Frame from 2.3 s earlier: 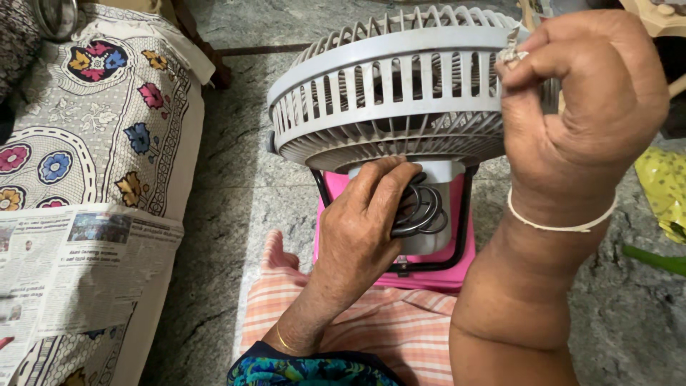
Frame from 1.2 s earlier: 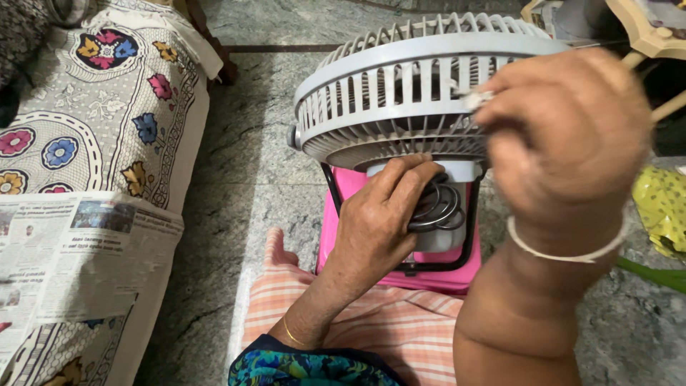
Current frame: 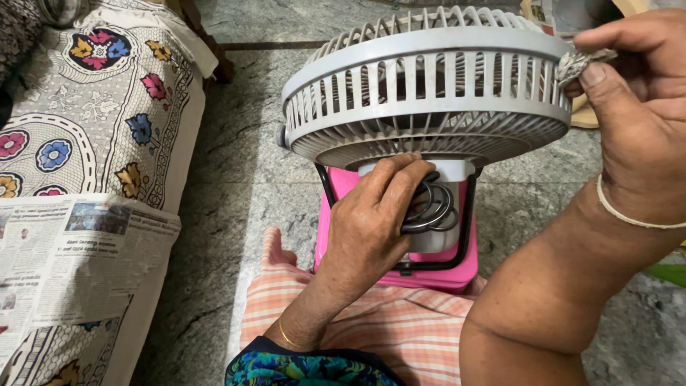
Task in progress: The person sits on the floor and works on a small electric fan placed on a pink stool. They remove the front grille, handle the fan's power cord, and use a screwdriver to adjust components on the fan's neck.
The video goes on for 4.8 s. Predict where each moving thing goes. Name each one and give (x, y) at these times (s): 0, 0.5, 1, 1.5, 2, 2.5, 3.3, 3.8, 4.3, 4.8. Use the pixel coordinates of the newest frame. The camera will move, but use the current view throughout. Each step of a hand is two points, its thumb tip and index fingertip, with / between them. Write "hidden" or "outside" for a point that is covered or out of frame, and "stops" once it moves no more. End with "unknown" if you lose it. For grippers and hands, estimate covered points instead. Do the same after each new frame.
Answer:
small whitish cloth scrap: (577, 64) (574, 69) (558, 73) (570, 60) (583, 45) (576, 56) (593, 79) (569, 73) (537, 66) (494, 56)
right hand: (590, 75)/(589, 56) (597, 78)/(596, 69) (563, 101)/(569, 91) (555, 96)/(561, 74) (571, 76)/(576, 59) (585, 77)/(590, 64) (591, 83)/(600, 65) (562, 74)/(562, 63) (506, 91)/(470, 49) (521, 98)/(498, 84)

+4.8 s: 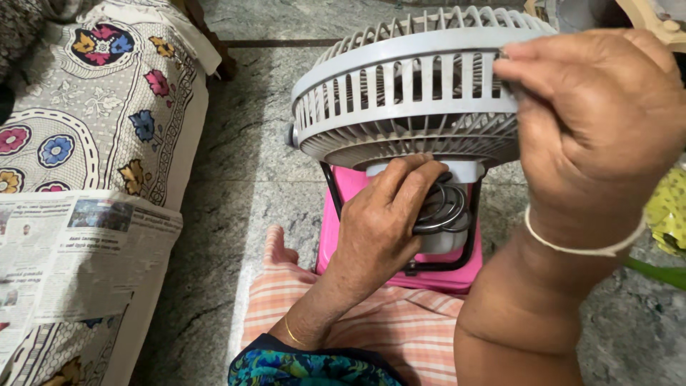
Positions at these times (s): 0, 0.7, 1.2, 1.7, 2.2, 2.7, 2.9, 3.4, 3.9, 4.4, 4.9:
grey electric table fan: (434, 119) (433, 120) (435, 117) (438, 117) (439, 117) (438, 118) (437, 120) (438, 110) (421, 165) (418, 172) (432, 141)
coiled black power cord: (441, 206) (437, 209) (436, 208) (438, 208) (437, 209) (436, 210) (435, 210) (434, 194) (420, 174) (413, 178) (411, 185)
small whitish cloth scrap: (504, 56) (572, 78) (584, 86) (595, 94) (598, 92) (589, 99) (587, 101) (587, 149) (483, 213) hidden hidden
left hand: (412, 218)/(439, 166) (407, 218)/(435, 167) (409, 215)/(435, 165) (413, 213)/(437, 163) (413, 214)/(437, 164) (409, 216)/(437, 166) (410, 215)/(436, 167) (406, 213)/(434, 157) (416, 187)/(410, 147) (414, 188)/(405, 163) (412, 198)/(418, 166)
right hand: (530, 98)/(508, 83) (583, 100)/(582, 86) (601, 103)/(601, 96) (590, 103)/(597, 87) (592, 104)/(600, 83) (615, 93)/(595, 91) (590, 107)/(595, 92) (586, 152)/(583, 151) (478, 216)/(475, 206) (441, 195)/(446, 190) (449, 198)/(453, 192)

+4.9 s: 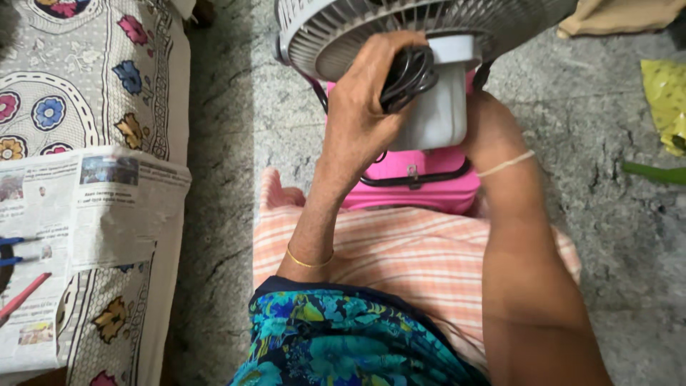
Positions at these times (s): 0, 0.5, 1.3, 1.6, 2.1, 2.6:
grey electric table fan: (429, 16) outside outside outside outside outside
coiled black power cord: (408, 75) (411, 72) (429, 73) (450, 61) (437, 59) (440, 59)
yellow-handled screwdriver: hidden (619, 88) outside outside outside (542, 18)
left hand: (410, 93)/(415, 47) (413, 91)/(421, 36) (429, 90)/(441, 30) (420, 95)/(447, 18) (430, 80)/(444, 7) (437, 81)/(445, 13)
right hand: (446, 115)/(450, 109) (604, 85)/(607, 78) outside outside (531, 17)/outside (506, 31)/(518, 5)

